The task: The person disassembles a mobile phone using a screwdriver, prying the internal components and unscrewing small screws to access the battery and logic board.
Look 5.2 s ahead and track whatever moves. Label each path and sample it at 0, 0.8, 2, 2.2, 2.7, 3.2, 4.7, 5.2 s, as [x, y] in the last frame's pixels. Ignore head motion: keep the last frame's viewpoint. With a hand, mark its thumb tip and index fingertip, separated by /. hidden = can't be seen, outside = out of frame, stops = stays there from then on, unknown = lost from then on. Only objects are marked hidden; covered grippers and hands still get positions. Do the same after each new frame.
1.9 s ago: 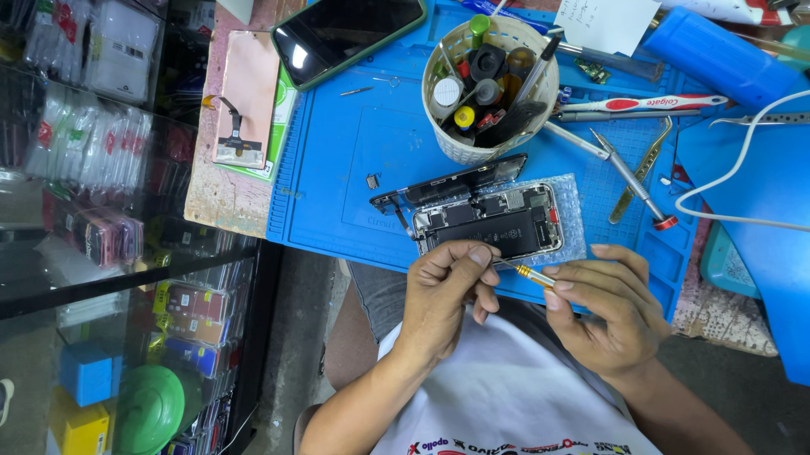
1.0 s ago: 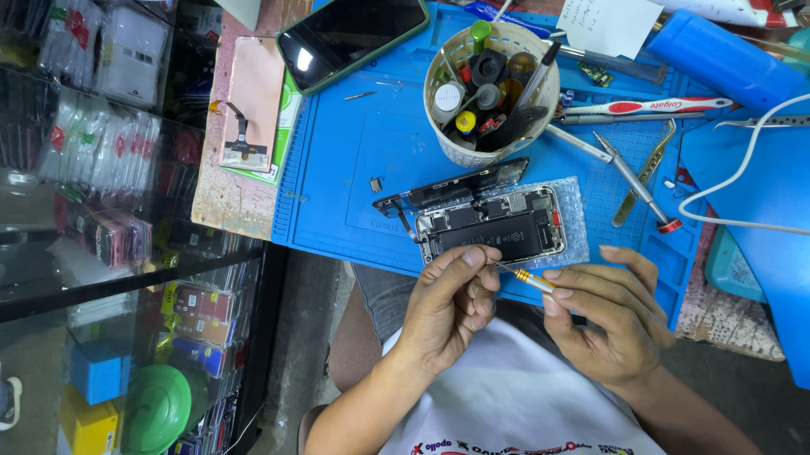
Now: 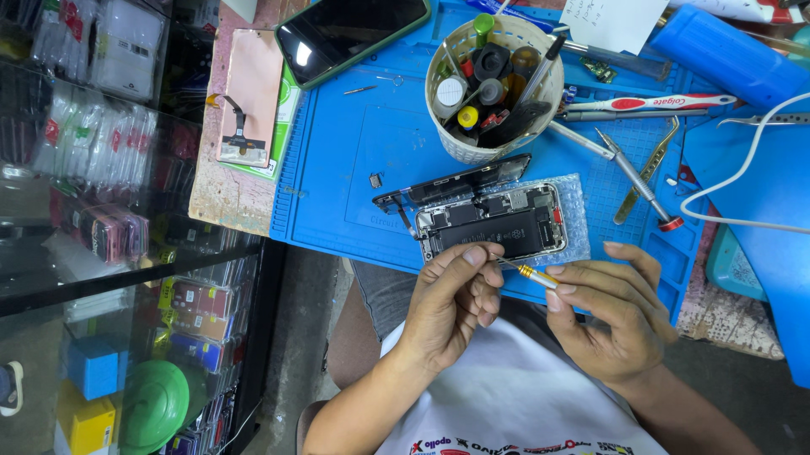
gold and silver precision screwdriver: [542, 278] [542, 279] [544, 276] [544, 274] [597, 254] [606, 209] [536, 214] [531, 216]
left hand: [473, 251]/[495, 252] [476, 253]/[496, 252] [467, 252]/[499, 250] [467, 252]/[498, 249] outside/[539, 428] outside [532, 282]/[502, 221] [534, 279]/[501, 216]
right hand: [546, 285]/[572, 289] [546, 287]/[566, 290] [549, 281]/[569, 285] [548, 280]/[571, 283] [615, 263]/[627, 265] [599, 226]/[616, 208] [532, 219]/[543, 206] [524, 220]/[537, 210]

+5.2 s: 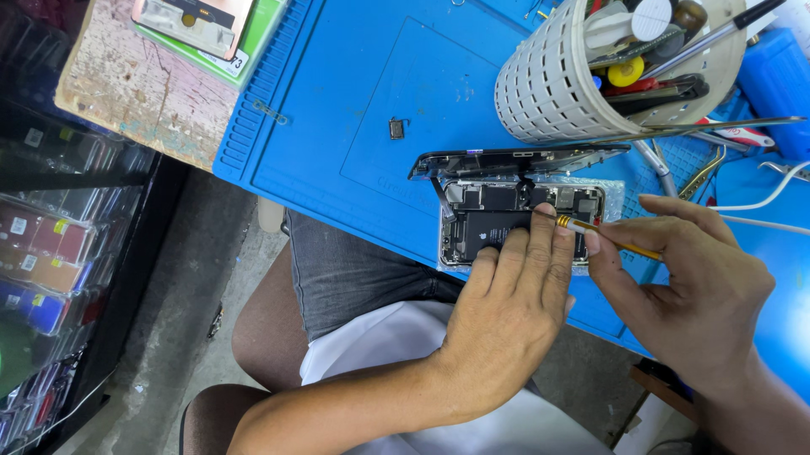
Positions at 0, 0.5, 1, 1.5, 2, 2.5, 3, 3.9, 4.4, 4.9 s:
gold and silver precision screwdriver: [600, 235] [597, 233] [597, 230] [594, 227] [590, 220] [581, 211] [580, 211] [569, 218] stops
left hand: [566, 300]/[558, 225] [564, 298]/[556, 224] [565, 296]/[556, 222] [565, 297]/[556, 221] [556, 282]/[556, 219] [549, 280]/[553, 218] [549, 277]/[554, 217] [559, 273]/[555, 218] [570, 289]/[558, 220] [571, 292]/[560, 219]
right hand: [589, 237]/[612, 231] [588, 233]/[611, 231] [586, 230]/[610, 230] [586, 231]/[608, 231] [577, 226]/[602, 217] [570, 225]/[591, 210] [575, 228]/[593, 214] [577, 235]/[588, 223] [578, 248]/[590, 223] [582, 248]/[594, 222]

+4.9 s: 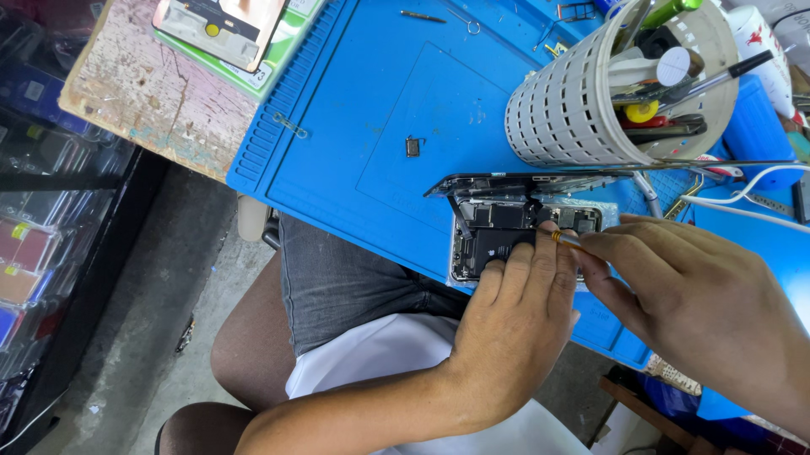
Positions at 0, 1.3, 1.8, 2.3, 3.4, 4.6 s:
gold and silver precision screwdriver: [573, 243] [574, 245] [573, 242] [556, 226] [555, 238] [557, 234]
right hand: [584, 272]/[596, 248] [585, 271]/[597, 247] [587, 269]/[614, 259] [576, 251]/[593, 235] [579, 275]/[588, 266] [570, 260]/[589, 248]

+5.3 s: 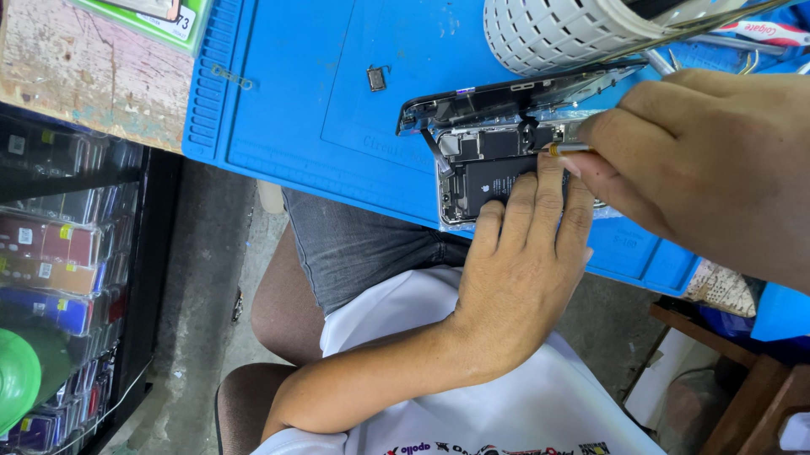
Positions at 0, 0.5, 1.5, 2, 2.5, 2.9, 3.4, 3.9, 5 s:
gold and silver precision screwdriver: [570, 149] [566, 148] [539, 147] [590, 141] [586, 145] [586, 145] [562, 144] hidden outside
white perforated tool basket: [589, 30] [589, 30] [589, 30] [589, 30] [589, 30] [589, 30] [589, 30] [589, 30] outside
black display panel of opened phone: [516, 97] [516, 97] [516, 97] [516, 97] [516, 97] [516, 97] [516, 97] [516, 97] [580, 146]
left hand: [577, 244]/[575, 172] [576, 243]/[574, 175] [577, 244]/[578, 174] [572, 234]/[571, 165] [572, 238]/[568, 166] [571, 237]/[569, 166] [573, 239]/[570, 168] [571, 249]/[563, 178] [487, 190]/[490, 164]
right hand: [586, 175]/[606, 149] [580, 172]/[617, 159] [562, 167]/[607, 152] [574, 153]/[597, 137] [573, 156]/[597, 142] [576, 161]/[593, 140] [571, 165]/[586, 148] [558, 164]/[608, 149] outside

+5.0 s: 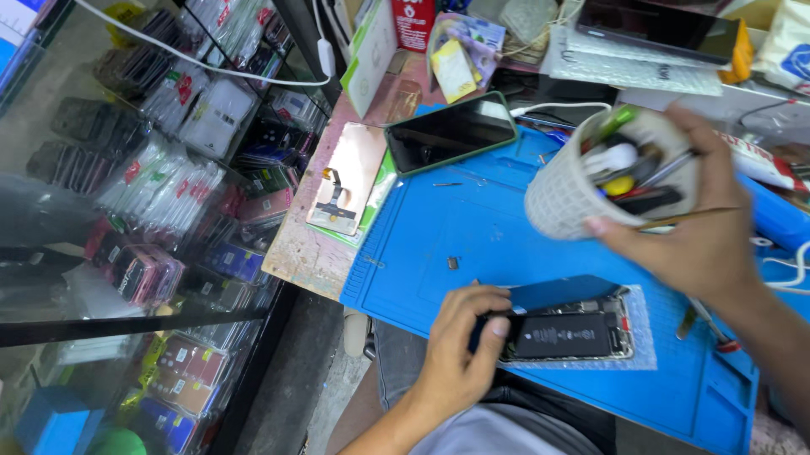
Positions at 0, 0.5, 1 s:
gold and silver precision screwdriver: [683, 217] [396, 26] hidden
white perforated tool basket: [613, 174] [376, 39] [375, 65]
black display panel of opened phone: [554, 296] [525, 281] [532, 285]
left hand: [502, 319]/[503, 305] [496, 327]/[487, 305] [496, 336]/[495, 311]
right hand: [589, 222]/[670, 111] [371, 65]/outside [409, 93]/[429, 46]

